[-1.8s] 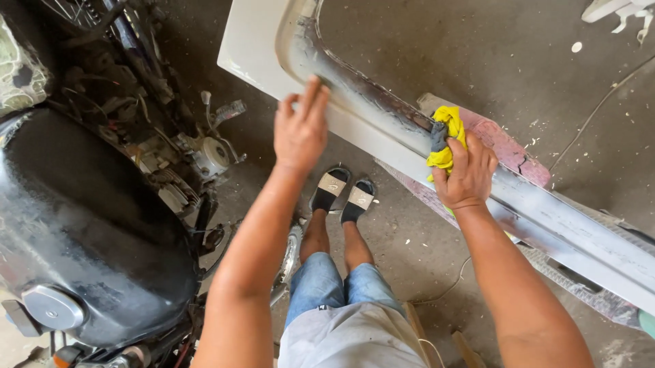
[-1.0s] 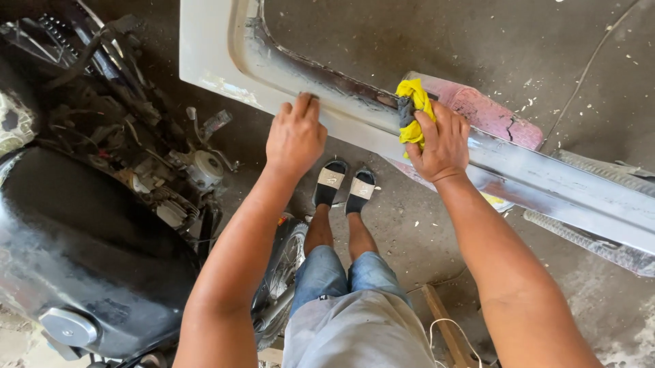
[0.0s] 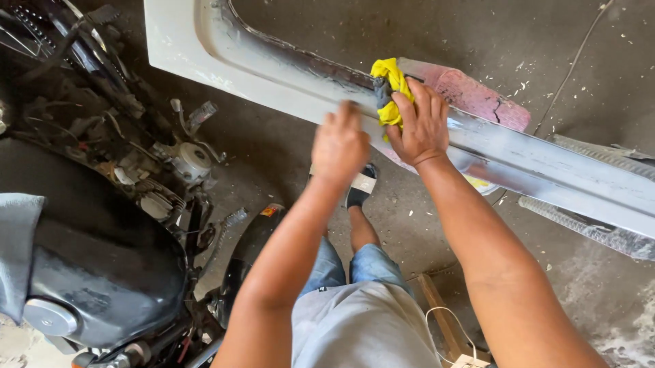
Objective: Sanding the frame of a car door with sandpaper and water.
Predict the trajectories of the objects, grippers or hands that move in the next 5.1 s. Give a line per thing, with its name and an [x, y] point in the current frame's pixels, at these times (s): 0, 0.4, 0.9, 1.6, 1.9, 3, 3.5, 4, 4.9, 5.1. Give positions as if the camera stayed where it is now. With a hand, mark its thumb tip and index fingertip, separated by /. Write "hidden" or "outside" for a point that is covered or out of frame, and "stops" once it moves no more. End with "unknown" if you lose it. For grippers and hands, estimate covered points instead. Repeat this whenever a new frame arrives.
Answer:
yellow and gray rag: [389, 91] [472, 148] [515, 164] [520, 167] [522, 166] [523, 163] [521, 162] [522, 163] [475, 146] [470, 147]
folded gray sandpaper: [350, 105] [316, 109] [441, 162] [351, 130] [448, 167] [390, 139] [448, 157] [447, 165] [340, 119] [401, 147]
left hand: [357, 133]/[354, 110] [321, 134]/[318, 110] [417, 184]/[439, 167] [362, 158]/[369, 137] [425, 191]/[448, 170] [395, 159]/[395, 141] [439, 177]/[451, 160] [454, 200]/[446, 163] [380, 151]/[342, 121] [419, 192]/[402, 148]
right hand: [391, 123]/[395, 93] [470, 174]/[483, 154] [496, 177]/[521, 165] [502, 179]/[532, 156] [502, 177]/[534, 154] [504, 176]/[535, 153] [502, 176]/[533, 152] [502, 175]/[533, 152] [457, 161]/[477, 137] [454, 161]/[475, 136]

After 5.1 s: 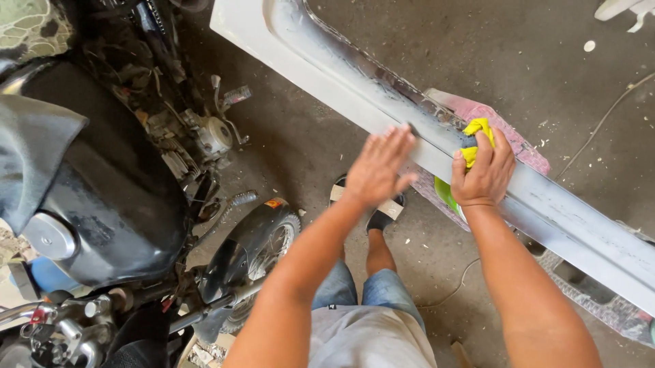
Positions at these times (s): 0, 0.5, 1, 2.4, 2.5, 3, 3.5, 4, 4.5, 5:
yellow and gray rag: [474, 141] [474, 142] [474, 145] [585, 218] [591, 221] [600, 226] [602, 225] [588, 220] [489, 145] [482, 144]
folded gray sandpaper: [410, 130] [327, 63] [322, 69] [524, 201] [538, 211] [532, 207] [523, 197] [495, 189] [439, 133] [416, 121]
left hand: [418, 177]/[410, 132] [321, 99]/[328, 62] [336, 100]/[337, 86] [522, 229]/[524, 208] [535, 235]/[543, 214] [528, 245]/[521, 201] [528, 245]/[523, 201] [497, 227]/[483, 183] [458, 175]/[438, 135] [439, 163]/[417, 123]
right hand: [457, 153]/[480, 131] [454, 155]/[478, 133] [455, 158]/[479, 136] [566, 227]/[592, 217] [573, 231]/[600, 219] [584, 236]/[610, 226] [584, 234]/[610, 224] [571, 224]/[597, 216] [479, 162]/[493, 142] [474, 160]/[488, 141]

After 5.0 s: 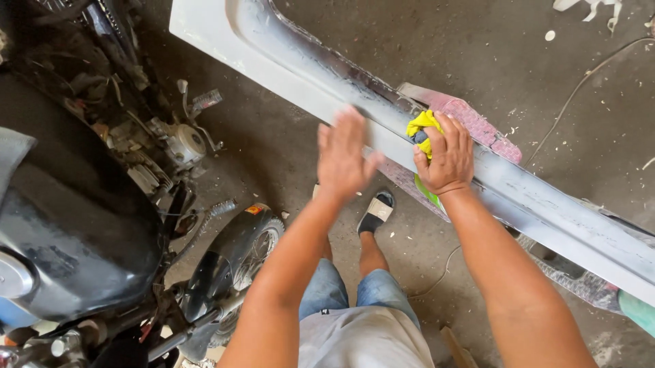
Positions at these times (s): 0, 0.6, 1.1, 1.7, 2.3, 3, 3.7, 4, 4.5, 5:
yellow and gray rag: [423, 131] [421, 133] [418, 136] [419, 138] [414, 140] [421, 142] [560, 250] [561, 266] [564, 291] [637, 360]
folded gray sandpaper: [355, 111] [388, 133] [360, 113] [304, 73] [337, 106] [385, 128] [516, 267] [579, 306] [603, 352] outside
left hand: [382, 153]/[357, 114] [395, 171]/[381, 129] [368, 144]/[352, 110] [306, 101]/[305, 72] [344, 121]/[335, 116] [391, 149]/[387, 138] [513, 263]/[522, 248] [579, 310]/[582, 288] [603, 358]/[611, 339] outside
right hand: [417, 148]/[427, 128] [417, 149]/[428, 129] [417, 153]/[427, 132] [418, 155]/[428, 134] [417, 159]/[429, 138] [433, 171]/[446, 154] [615, 284]/[605, 279] [645, 356]/[639, 332] outside/[639, 354] outside

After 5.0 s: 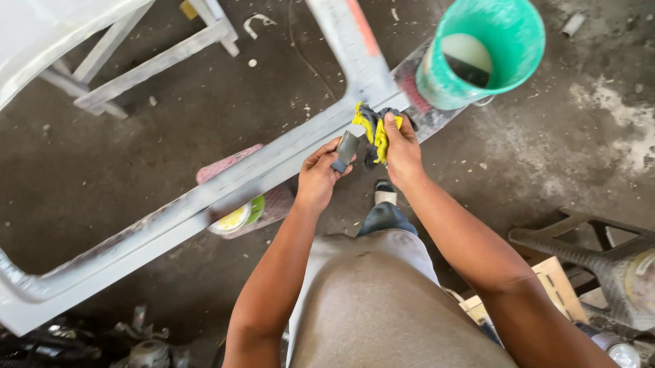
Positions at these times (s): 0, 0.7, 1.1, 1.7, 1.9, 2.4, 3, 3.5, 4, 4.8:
yellow and gray rag: [376, 133] [436, 70] [436, 70] [436, 70] [440, 68] [448, 63] [459, 57] [488, 33] [480, 57] [480, 68]
folded gray sandpaper: [346, 150] [422, 115] [471, 89] [435, 78] [442, 75] [464, 65] [499, 50] [505, 52] [519, 39] [508, 48]
left hand: [335, 153]/[343, 140] [414, 116]/[417, 105] [455, 100]/[457, 90] [464, 83]/[456, 70] [464, 80]/[457, 65] [463, 74]/[455, 62] [477, 37]/[477, 44] [522, 22]/[496, 10] [469, 51]/[470, 43] [481, 60]/[477, 63]
right hand: [390, 116]/[383, 121] [478, 72]/[477, 65] [473, 90]/[470, 87] [436, 84]/[435, 75] [419, 95]/[411, 87] [445, 96]/[443, 95] [498, 46]/[491, 43] [499, 49]/[489, 48] [504, 47]/[506, 40] [505, 56]/[499, 54]

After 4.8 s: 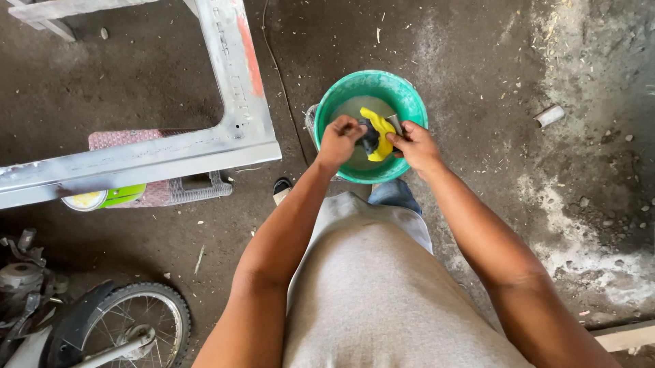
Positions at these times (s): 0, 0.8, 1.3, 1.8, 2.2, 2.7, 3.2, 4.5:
yellow and gray rag: [376, 135] [372, 143] [356, 119] [368, 121] [382, 124] [382, 119] [401, 114] [317, 122]
folded gray sandpaper: [396, 127] [385, 135] [383, 134] [380, 132] [377, 131] [400, 135] [414, 111] [350, 124]
left hand: [366, 130]/[361, 132] [366, 130]/[368, 123] [348, 149]/[346, 140] [351, 140]/[345, 126] [356, 105]/[355, 103] [391, 117]/[385, 115] [415, 118]/[402, 106] [316, 130]/[297, 112]
right hand: [389, 134]/[388, 129] [382, 149]/[380, 130] [354, 123]/[352, 118] [355, 143]/[352, 138] [388, 140]/[383, 126] [401, 129]/[400, 122] [413, 118]/[412, 112] [350, 131]/[349, 119]

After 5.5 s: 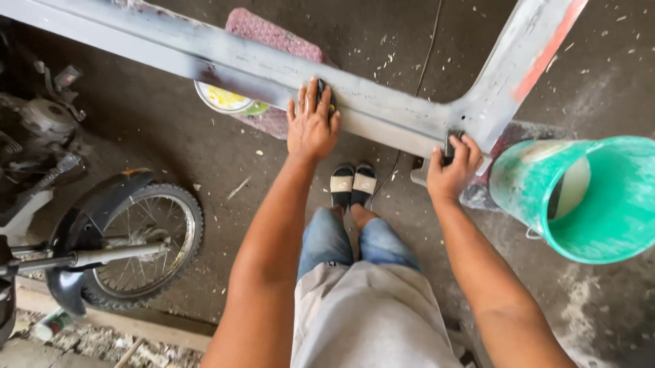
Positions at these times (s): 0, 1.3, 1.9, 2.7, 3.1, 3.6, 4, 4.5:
yellow and gray rag: [324, 98] [260, 71] [258, 72] [259, 73] [258, 74] [255, 71] [251, 71] [194, 50]
folded gray sandpaper: [452, 144] [399, 125] [379, 122] [293, 82] [359, 120] [389, 121] [271, 54] [265, 52]
left hand: [335, 108]/[323, 79] [263, 90]/[262, 61] [263, 90]/[260, 59] [261, 91]/[260, 61] [261, 91]/[259, 60] [259, 92]/[258, 60] [252, 87]/[249, 56] [202, 63]/[188, 36]
right hand: [437, 150]/[451, 139] [391, 128]/[399, 120] [370, 127]/[377, 122] [295, 98]/[294, 87] [355, 133]/[355, 124] [384, 133]/[388, 124] [278, 70]/[269, 61] [272, 65]/[265, 54]

